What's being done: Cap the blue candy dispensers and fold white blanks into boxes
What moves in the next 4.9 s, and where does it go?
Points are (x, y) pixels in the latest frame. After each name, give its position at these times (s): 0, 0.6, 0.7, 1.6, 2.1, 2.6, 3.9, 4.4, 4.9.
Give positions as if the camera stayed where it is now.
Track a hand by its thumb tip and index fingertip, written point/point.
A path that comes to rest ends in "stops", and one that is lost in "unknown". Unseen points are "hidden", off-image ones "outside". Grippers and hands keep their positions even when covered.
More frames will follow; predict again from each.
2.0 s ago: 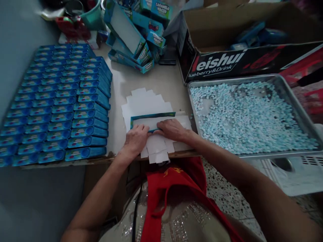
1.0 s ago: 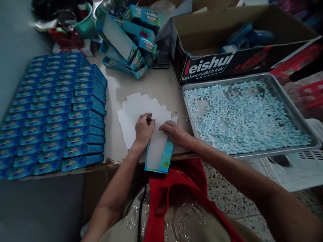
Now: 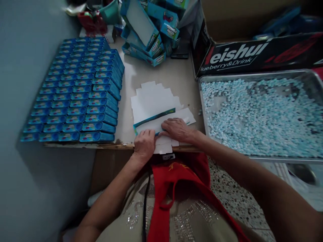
teal cardboard box tray: (157, 125) (160, 130) (158, 135) (169, 140) (169, 140) (170, 145) (168, 142) stops
left hand: (158, 136)/(153, 136) (163, 126)/(158, 125) (167, 115)/(162, 107) (161, 121)/(164, 119) (158, 122)/(162, 118) (164, 122)/(167, 120) (160, 115)/(164, 115) (162, 119)/(165, 119) (161, 120)/(161, 121)
right hand: (159, 133)/(164, 130) (170, 136)/(168, 139) (173, 138)/(169, 141) (181, 127)/(176, 128) (178, 121)/(181, 111) (177, 122)/(173, 119) (175, 116)/(174, 120) (171, 120)/(170, 118) (167, 117)/(167, 120)

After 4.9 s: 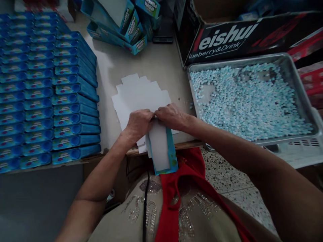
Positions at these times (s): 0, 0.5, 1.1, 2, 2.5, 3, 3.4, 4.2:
teal cardboard box tray: (161, 147) (164, 135) (163, 127) (164, 131) (167, 103) outside outside outside
stack of white box blanks: (138, 99) (138, 99) (138, 99) (138, 99) (138, 99) (138, 99) (146, 118) (82, 148)
left hand: (151, 120)/(152, 122) (142, 120)/(143, 118) (146, 121)/(146, 114) (157, 124)/(158, 126) (124, 98)/(118, 87) (124, 114)/(108, 103) (129, 118)/(116, 114) (85, 170)/(38, 164)
right hand: (158, 116)/(158, 119) (149, 113)/(147, 117) (177, 127)/(175, 124) (176, 125)/(171, 125) (189, 92)/(177, 90) outside/(155, 19) (159, 112)/(163, 91) (181, 113)/(182, 100)

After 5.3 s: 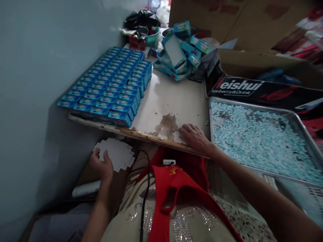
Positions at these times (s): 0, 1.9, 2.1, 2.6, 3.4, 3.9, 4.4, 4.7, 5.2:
teal cardboard box tray: hidden (188, 92) (195, 95) (188, 95) (157, 84) stops
teal cardboard box tray: (174, 50) (171, 53) (171, 59) (154, 96) (159, 108) (169, 126) (140, 158) (155, 133) (156, 111)
teal cardboard box tray: hidden (162, 59) (162, 64) (142, 97) (146, 110) (152, 115) (153, 117) (174, 112) (185, 101)
right hand: (180, 136)/(178, 132) (194, 96)/(196, 99) (205, 96)/(204, 102) (202, 94)/(197, 100) (164, 97)/(158, 95) (166, 113)/(166, 118) (156, 118)/(153, 118) (178, 112)/(180, 114) (127, 114)/(131, 105)

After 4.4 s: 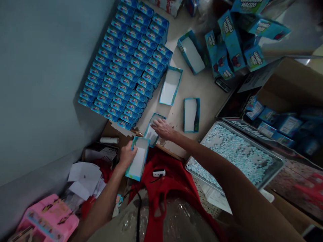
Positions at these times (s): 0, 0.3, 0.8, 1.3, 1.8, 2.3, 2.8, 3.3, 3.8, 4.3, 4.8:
teal cardboard box tray: (137, 159) (152, 141) (158, 122) stops
teal cardboard box tray: (154, 129) (174, 127) (187, 125) (187, 125) (187, 125) (180, 112) (177, 117) stops
bunch of blue candy dispensers: (127, 120) (127, 120) (127, 120) (126, 121) (210, 118) (205, 107) (207, 106) stops
bunch of blue candy dispensers: hidden hidden (139, 101) (139, 101) (139, 101) (139, 101) (139, 101) (138, 106) (152, 118) (193, 127) (195, 123)
left hand: (134, 146)/(135, 144) (146, 133)/(146, 130) (128, 124)/(131, 117) (120, 123)/(124, 120) (198, 135)/(203, 134) (182, 127)/(183, 129) (163, 122)/(166, 121) (135, 105)/(140, 98) (134, 123)/(133, 119) (172, 136)/(177, 126) (171, 135)/(176, 126)
right hand: (156, 131)/(155, 127) (178, 127)/(179, 129) (133, 130)/(138, 119) (126, 125)/(125, 110) (205, 126)/(226, 108) (201, 115)/(211, 98) (181, 112)/(191, 100) (134, 109)/(141, 97) (148, 126)/(151, 111) (188, 134)/(192, 124) (190, 129)/(196, 117)

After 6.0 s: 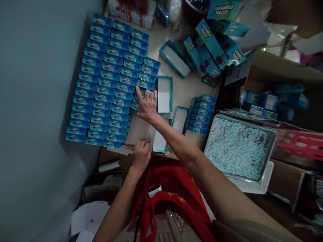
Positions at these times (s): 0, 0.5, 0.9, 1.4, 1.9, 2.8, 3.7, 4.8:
teal cardboard box tray: (180, 120) (180, 129) (179, 129) (175, 130) (175, 130) (180, 131) hidden hidden
bunch of blue candy dispensers: (142, 99) (184, 116) (182, 114) (187, 113) stops
bunch of blue candy dispensers: (147, 77) (147, 77) (147, 77) (147, 77) (146, 83) (183, 134) stops
bunch of blue candy dispensers: hidden hidden hidden hidden hidden (118, 136) (118, 136) (125, 152)
left hand: (151, 147)/(153, 145) (173, 139)/(175, 134) (175, 142)/(176, 137) (156, 144)/(157, 139) (150, 147)/(151, 143) (180, 148)/(177, 135) (134, 149)/(135, 145) (126, 165)/(126, 163)
right hand: (140, 110)/(136, 88) (183, 123)/(188, 106) (177, 118)/(184, 100) (138, 94)/(141, 74) (139, 90)/(140, 71) (179, 141)/(177, 133) (157, 144)/(156, 132) (130, 158)/(123, 139)

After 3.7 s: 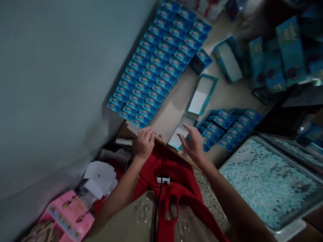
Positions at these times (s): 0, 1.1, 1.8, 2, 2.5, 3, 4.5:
teal cardboard box tray: (182, 131) (182, 131) (179, 134) (177, 134) (170, 131) (170, 131) (181, 130)
bunch of blue candy dispensers: (145, 116) (148, 131) (187, 123) (184, 121) stops
bunch of blue candy dispensers: (156, 97) (156, 97) (156, 97) (156, 97) (154, 104) (156, 132) (181, 139)
left hand: (155, 132)/(156, 129) (142, 143)/(142, 141) (171, 132)/(171, 123) (169, 131)/(168, 126) (151, 105)/(155, 97) (151, 143)/(147, 132) (176, 149)/(175, 137)
right hand: (177, 136)/(180, 125) (148, 138)/(149, 120) (182, 131)/(185, 114) (178, 131)/(185, 113) (151, 108)/(155, 95) (154, 139)/(159, 122) (178, 145)/(177, 136)

